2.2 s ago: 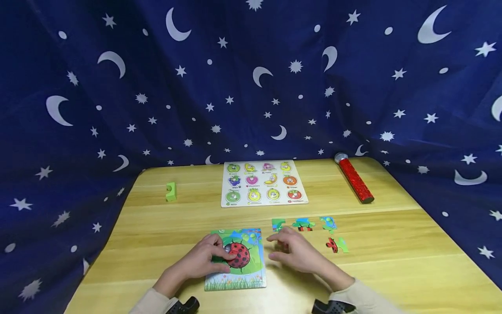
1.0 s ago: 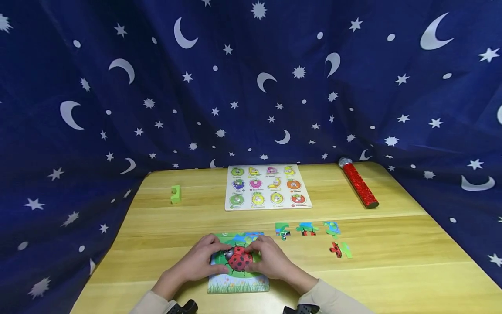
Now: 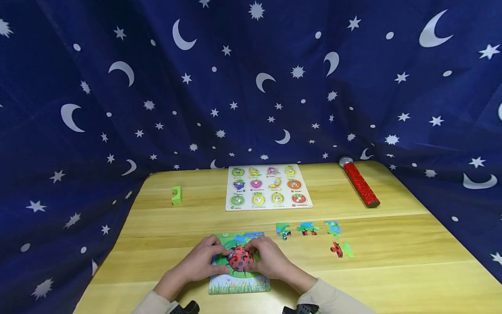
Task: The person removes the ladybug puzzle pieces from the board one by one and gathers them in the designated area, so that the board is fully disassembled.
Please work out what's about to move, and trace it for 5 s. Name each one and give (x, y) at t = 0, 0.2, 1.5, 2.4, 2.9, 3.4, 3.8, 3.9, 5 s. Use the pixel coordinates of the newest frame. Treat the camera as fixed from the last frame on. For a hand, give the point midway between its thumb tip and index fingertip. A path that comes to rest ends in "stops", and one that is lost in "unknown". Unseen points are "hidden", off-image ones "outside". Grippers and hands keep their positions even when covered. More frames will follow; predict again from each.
red spotted puzzle piece: (241, 258) (241, 258) (280, 248) (311, 251) stops
right hand: (249, 265) (249, 265) (290, 254) (323, 254) (323, 252) (322, 254) (320, 253) (321, 253) (302, 265)

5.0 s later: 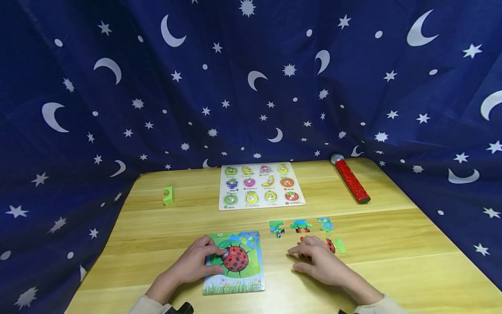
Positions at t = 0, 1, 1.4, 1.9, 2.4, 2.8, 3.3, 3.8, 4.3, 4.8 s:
ladybug head puzzle piece: (218, 258) (220, 258) (220, 259) (218, 257) (218, 256) (217, 257) (217, 256) (218, 255) (235, 253) (274, 246)
left hand: (231, 265) (231, 265) (230, 265) (223, 265) (223, 266) (222, 264) stops
right hand: (296, 262) (232, 270) (234, 271) (232, 269) (231, 268) (231, 268) (231, 266) (232, 263) (245, 259) (286, 255)

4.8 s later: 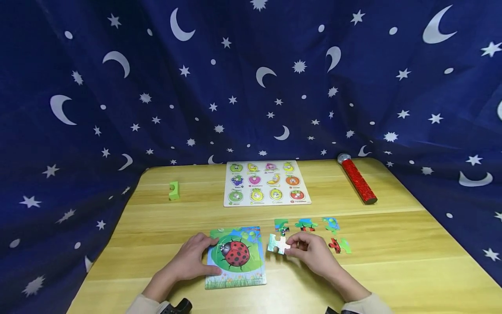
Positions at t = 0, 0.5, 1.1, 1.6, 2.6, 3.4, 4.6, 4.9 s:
ladybug head puzzle piece: (278, 244) (288, 252) stops
right hand: (291, 254) (301, 257) (299, 254) (298, 253) (295, 254) (295, 253) (251, 275) (250, 281)

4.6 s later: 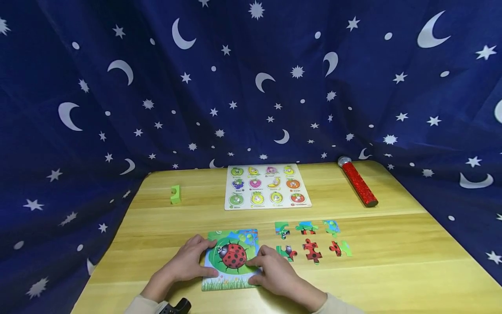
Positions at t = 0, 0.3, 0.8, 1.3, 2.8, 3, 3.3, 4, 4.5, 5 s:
left hand: (222, 262) (225, 259) (227, 262) (236, 276) stops

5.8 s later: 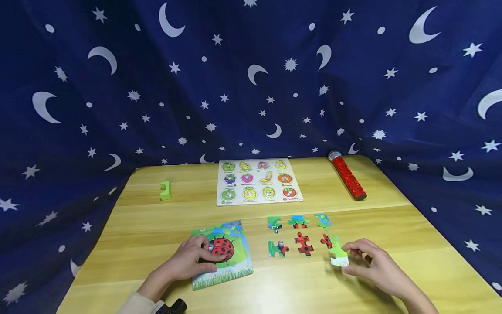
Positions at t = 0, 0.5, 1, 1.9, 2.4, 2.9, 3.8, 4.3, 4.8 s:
green and white corner puzzle piece: (339, 256) (348, 267) stops
left hand: (225, 268) (224, 269) (225, 268) (225, 268) (226, 270) (226, 269) (213, 275) stops
right hand: (350, 264) (361, 275) (358, 273) (353, 264) (259, 277) (232, 275) (231, 276) (232, 271) (233, 269)

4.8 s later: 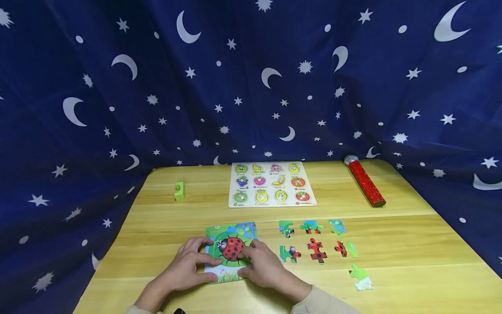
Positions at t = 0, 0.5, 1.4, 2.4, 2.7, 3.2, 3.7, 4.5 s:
leaf and grass edge puzzle piece: (231, 271) (233, 269) (233, 269) (251, 269) (287, 268) (338, 274) (328, 282) (328, 281)
right hand: (243, 272) (244, 270) (245, 270) (261, 274) (297, 274) (350, 280) (339, 287) (338, 286)

